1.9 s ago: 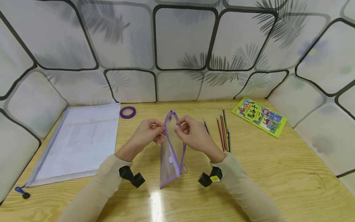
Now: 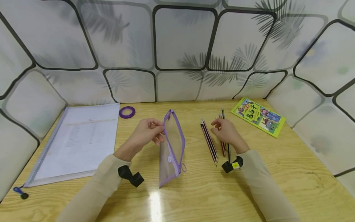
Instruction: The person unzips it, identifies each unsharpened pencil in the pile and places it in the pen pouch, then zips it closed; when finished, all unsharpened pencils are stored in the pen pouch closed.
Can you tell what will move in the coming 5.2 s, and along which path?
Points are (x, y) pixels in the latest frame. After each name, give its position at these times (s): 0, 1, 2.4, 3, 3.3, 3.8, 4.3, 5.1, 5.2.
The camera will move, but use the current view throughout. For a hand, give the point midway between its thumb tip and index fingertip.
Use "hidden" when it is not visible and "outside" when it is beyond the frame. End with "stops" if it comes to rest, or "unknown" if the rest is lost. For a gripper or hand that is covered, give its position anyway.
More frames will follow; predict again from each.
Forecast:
red unsharpened pencil: (222, 139) (221, 137) (217, 135) (211, 131) (207, 133) (201, 135) (194, 141) (178, 141) (174, 152)
right hand: (212, 126) (217, 129) (214, 128) (209, 125) (205, 125) (197, 127) (189, 133) (179, 133) (178, 133)

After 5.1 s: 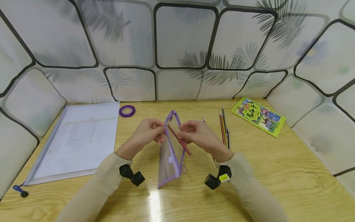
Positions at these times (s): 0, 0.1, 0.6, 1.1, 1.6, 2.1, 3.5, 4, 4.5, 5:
red unsharpened pencil: (178, 139) (174, 151) stops
red unsharpened pencil: (222, 131) (222, 131) (222, 131) (222, 131) (222, 131) (222, 131) (222, 131) (222, 131) (216, 132) (214, 132)
right hand: (179, 132) (178, 131) (179, 132) (185, 128) (193, 125) (202, 123) (223, 122) (222, 125) (212, 131) (214, 128)

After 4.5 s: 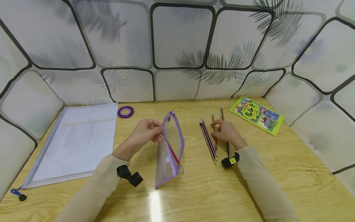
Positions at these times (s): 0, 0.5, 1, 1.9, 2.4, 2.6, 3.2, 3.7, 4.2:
red unsharpened pencil: (214, 132) (213, 131) (208, 129) (195, 135) (189, 141) (186, 146) (179, 142) (174, 150) hidden
right hand: (211, 130) (212, 127) (207, 126) (193, 131) (188, 139) (184, 142) (178, 137) (173, 133) (177, 130)

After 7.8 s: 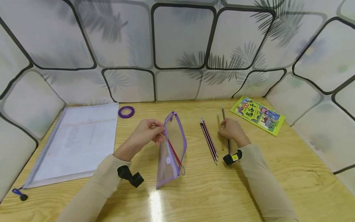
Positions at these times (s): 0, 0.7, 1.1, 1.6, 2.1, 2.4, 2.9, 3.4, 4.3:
yellow unsharpened pencil: (220, 132) (217, 131) (215, 127) (204, 131) (195, 140) (184, 143) (179, 140) (173, 146) (173, 146)
right hand: (221, 128) (217, 129) (215, 125) (206, 129) (196, 138) (186, 139) (180, 138) (176, 134) (187, 154)

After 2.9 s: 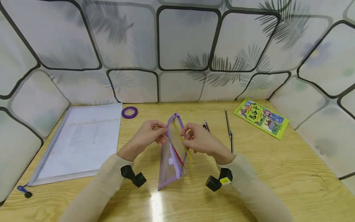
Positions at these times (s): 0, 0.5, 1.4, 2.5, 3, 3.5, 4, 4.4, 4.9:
yellow unsharpened pencil: (183, 141) (177, 147) stops
left hand: (167, 130) (167, 130) (166, 128) (167, 128) (167, 128) (165, 128) (163, 128) (161, 127) (159, 129)
right hand: (183, 139) (179, 135) (190, 156) (183, 179) (179, 170) (176, 171) (177, 168) (173, 174) (173, 170)

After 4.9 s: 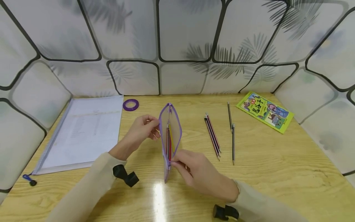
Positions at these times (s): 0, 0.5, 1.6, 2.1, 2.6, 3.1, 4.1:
translucent purple zip pen pouch: (169, 140) (168, 139) (178, 133) (178, 132) (179, 139) (171, 142) hidden
left hand: (159, 122) (156, 157) (164, 161) (159, 157) (150, 154) (142, 155) unknown
right hand: (172, 164) (170, 164) (172, 158) (175, 149) (186, 139) (198, 136) unknown

